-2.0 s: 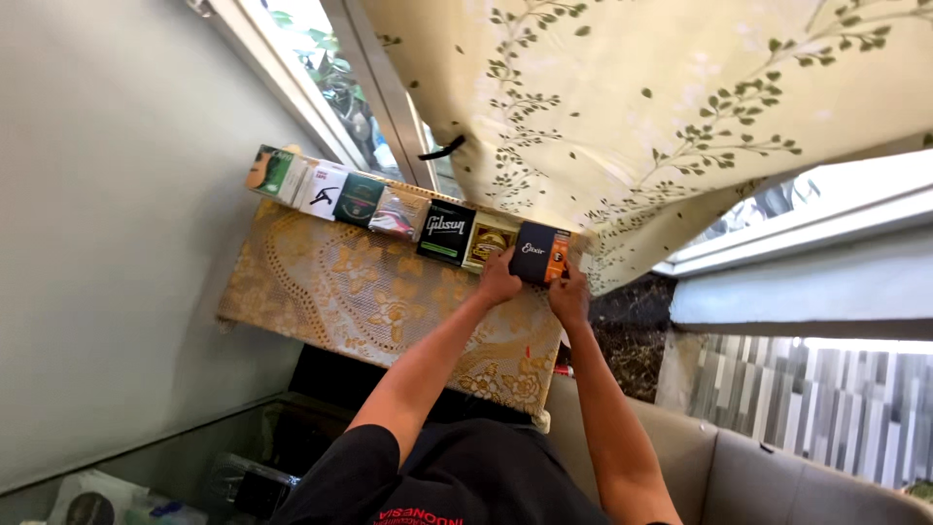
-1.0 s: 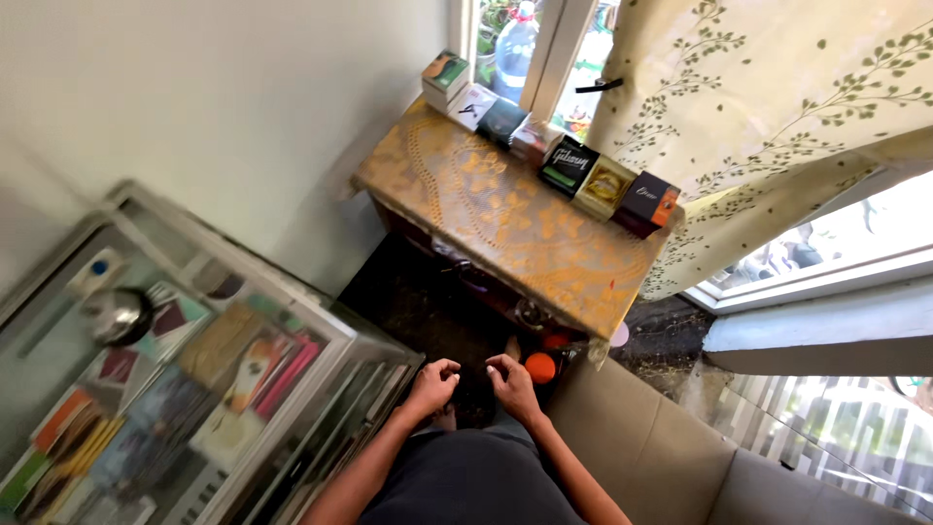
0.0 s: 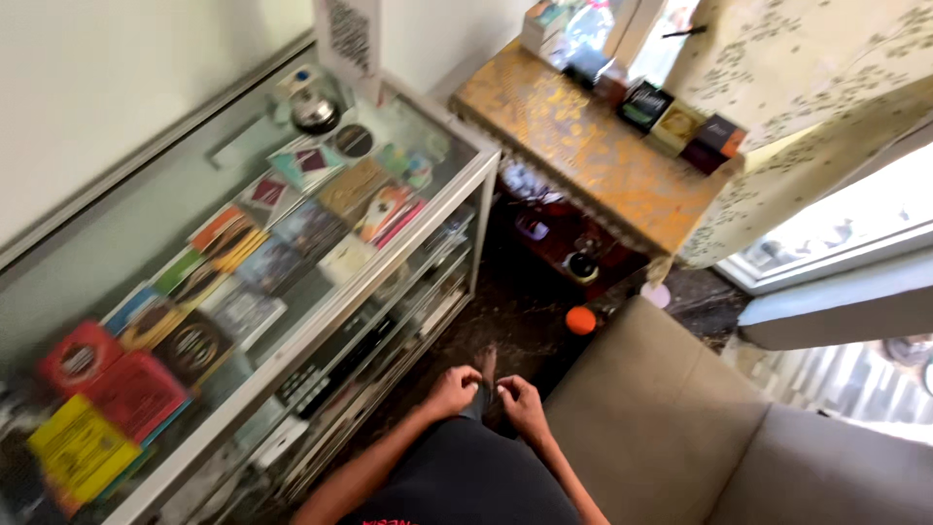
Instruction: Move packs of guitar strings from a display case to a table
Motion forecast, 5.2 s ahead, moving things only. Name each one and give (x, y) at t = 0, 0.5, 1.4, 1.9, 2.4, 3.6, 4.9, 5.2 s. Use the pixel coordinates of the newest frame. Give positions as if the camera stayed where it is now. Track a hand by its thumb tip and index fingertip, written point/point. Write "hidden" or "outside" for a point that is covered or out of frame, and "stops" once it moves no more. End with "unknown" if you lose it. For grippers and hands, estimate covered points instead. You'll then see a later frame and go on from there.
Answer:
navy and orange Elixir string pack: hidden (29, 499) (29, 499) (29, 499) (29, 499) (10, 508) (439, 383) (512, 364)
left hand: (476, 383)/(483, 377) (406, 429)/(415, 421) (151, 513)/(171, 506) outside outside outside (410, 406)/(405, 380) (490, 385)/(484, 352)
right hand: (500, 386)/(496, 385) (435, 436)/(430, 429) (170, 509)/(170, 508) outside/(50, 507) outside outside/(34, 513) (457, 413)/(467, 389) (529, 397)/(541, 380)

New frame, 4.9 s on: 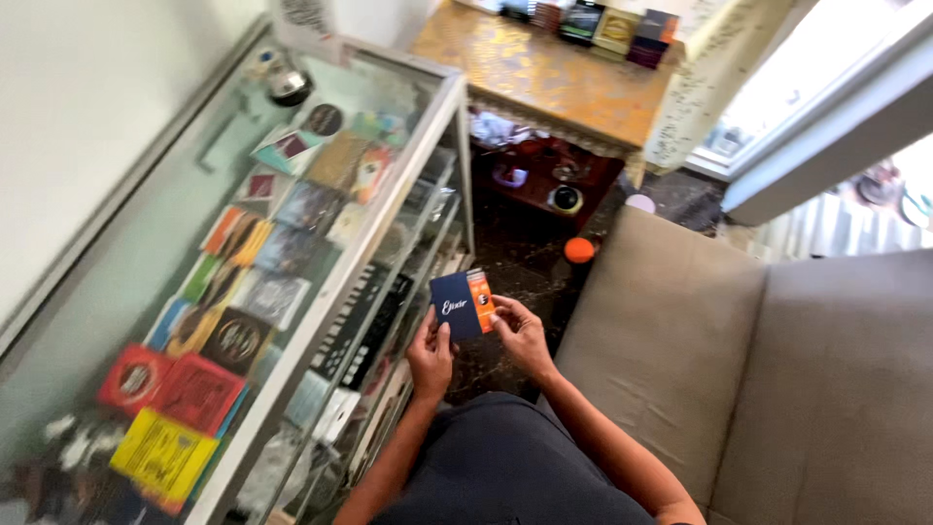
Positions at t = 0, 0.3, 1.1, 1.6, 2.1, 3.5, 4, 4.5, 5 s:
navy and orange Elixir string pack: (462, 305) (521, 270) (582, 153) (616, 107) (659, 29) (655, 20) stops
left hand: (442, 326)/(431, 308) (507, 290)/(494, 265) (570, 163)/(560, 137) (599, 117)/(594, 95) (652, 33)/(637, 26) (570, 129)/(573, 129) (520, 171)/(523, 170) (508, 210)/(513, 207) (477, 329)/(481, 324)
right hand: (486, 318)/(488, 296) (545, 286)/(550, 269) (595, 165)/(603, 155) (627, 116)/(638, 107) (669, 34)/(681, 28) (581, 138)/(579, 125) (545, 179)/(541, 175) (530, 209)/(524, 203) (492, 331)/(486, 326)

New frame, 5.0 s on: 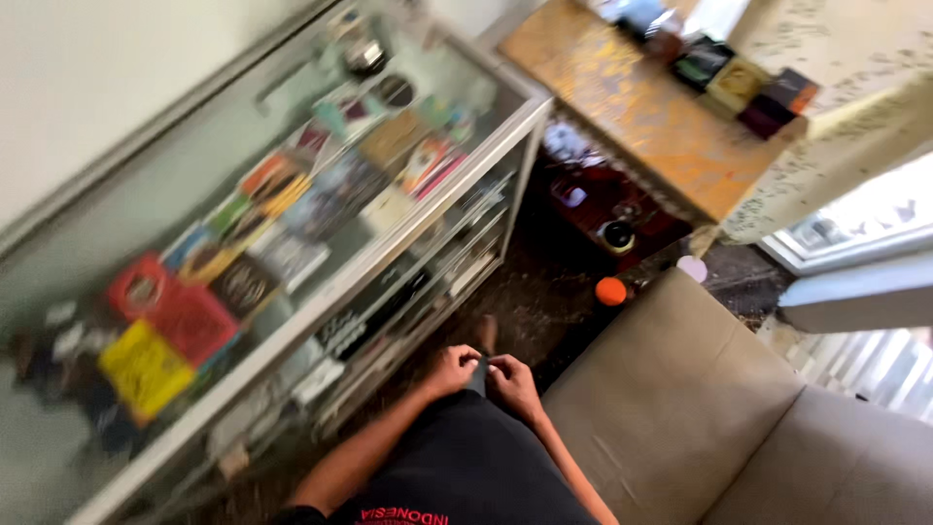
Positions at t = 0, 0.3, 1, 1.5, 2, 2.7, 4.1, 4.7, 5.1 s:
navy and orange Elixir string pack: (96, 388) (96, 388) (96, 388) (96, 388) (113, 402) (122, 428) (499, 343) (629, 248) (680, 187)
left hand: (476, 359)/(483, 355) (410, 376)/(416, 369) (114, 487)/(130, 488) (204, 463)/(177, 447) (182, 474)/(188, 454) (224, 466)/(218, 462) (476, 364)/(470, 327) (604, 273)/(604, 226) (645, 216)/(652, 172)
right hand: (491, 368)/(487, 360) (447, 384)/(442, 379) (187, 437)/(186, 429) (147, 430)/(146, 427) (140, 426)/(149, 415) (157, 417)/(169, 413) (510, 365)/(519, 364) (629, 277)/(635, 276) (674, 217)/(693, 211)

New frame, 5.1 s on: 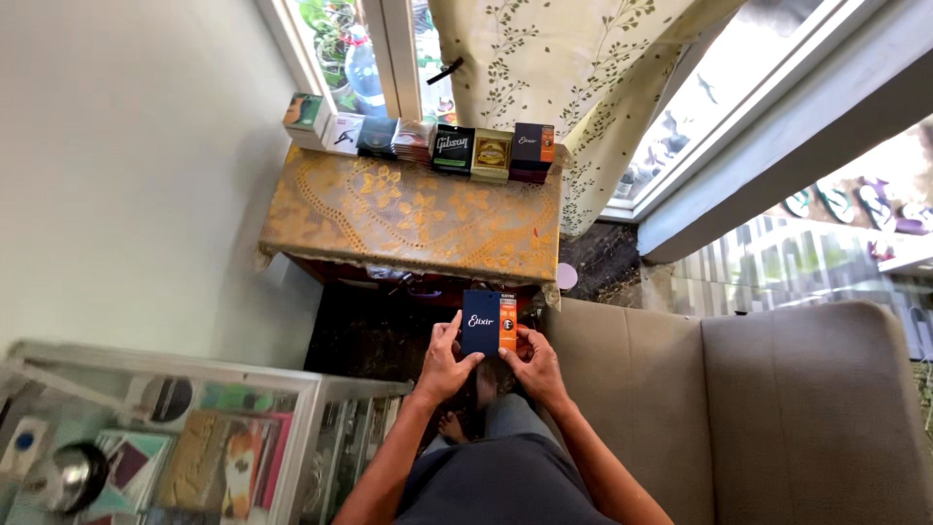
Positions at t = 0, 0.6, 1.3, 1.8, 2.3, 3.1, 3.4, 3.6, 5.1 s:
navy and orange Elixir string pack: (488, 322) (532, 179) (534, 145) stops
left hand: (480, 358)/(459, 313) (523, 207)/(509, 168) (525, 163)/(510, 135) (518, 166)/(500, 130) (453, 276)/(448, 264) (432, 427)/(427, 417) (438, 503)/(435, 493) outside outside
right hand: (502, 350)/(514, 329) (529, 207)/(553, 186) (534, 166)/(553, 147) (543, 155)/(565, 141) (493, 276)/(493, 259) (462, 444)/(450, 432) (473, 489)/(465, 478) outside/(471, 521) outside

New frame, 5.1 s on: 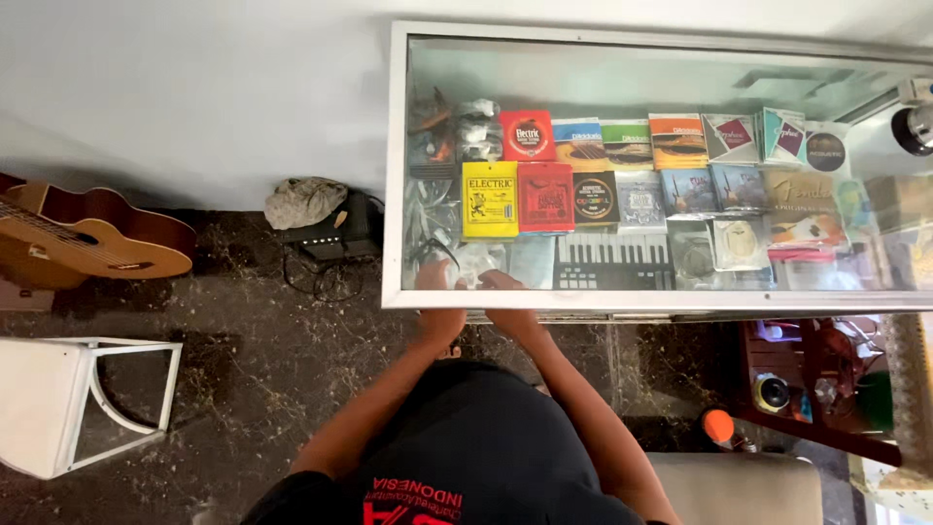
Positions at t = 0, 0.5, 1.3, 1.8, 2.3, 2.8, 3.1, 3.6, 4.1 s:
yellow Electric string pack: (490, 198) (490, 198) (490, 198) (491, 198) (494, 200) (482, 233) (527, 280) (656, 365) (790, 449)
left hand: (462, 279)/(447, 258) (452, 276)/(437, 258) (481, 230)/(470, 208) (481, 231)/(470, 208) (479, 227)/(460, 211) (466, 251)/(453, 240) (499, 304)/(495, 280) (632, 362)/(632, 323) (763, 428)/(765, 395)
right hand: (484, 283)/(482, 275) (453, 273)/(458, 261) (506, 246)/(514, 228) (506, 245)/(522, 228) (502, 244)/(507, 238) (501, 254)/(503, 252) (541, 301)/(538, 291) (668, 384)/(648, 378) (783, 469)/(782, 462)

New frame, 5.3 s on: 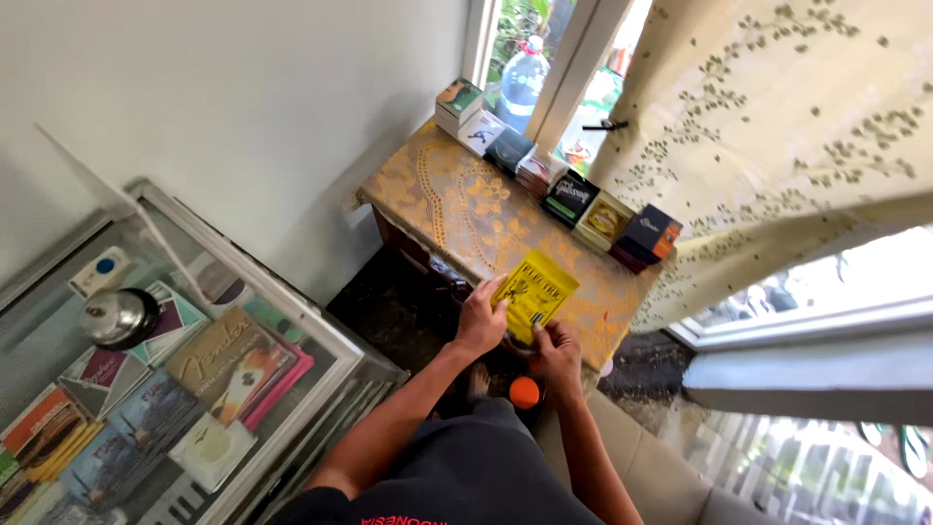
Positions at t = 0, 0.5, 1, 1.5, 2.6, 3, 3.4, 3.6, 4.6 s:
yellow Electric string pack: (535, 295) (489, 245) (461, 203) (433, 154) stops
left hand: (503, 300)/(505, 275) (471, 258)/(462, 237) (446, 212)/(436, 196) (417, 153)/(412, 143) (414, 216)/(403, 212) (476, 323)/(476, 328) (452, 381)/(455, 383) (425, 422)/(427, 431) outside
right hand: (536, 323)/(534, 326) (497, 270)/(499, 267) (468, 220)/(469, 224) (439, 179)/(439, 185) (452, 258)/(450, 261) (491, 330)/(489, 330) (504, 373)/(502, 372) (487, 380)/(487, 381) outside

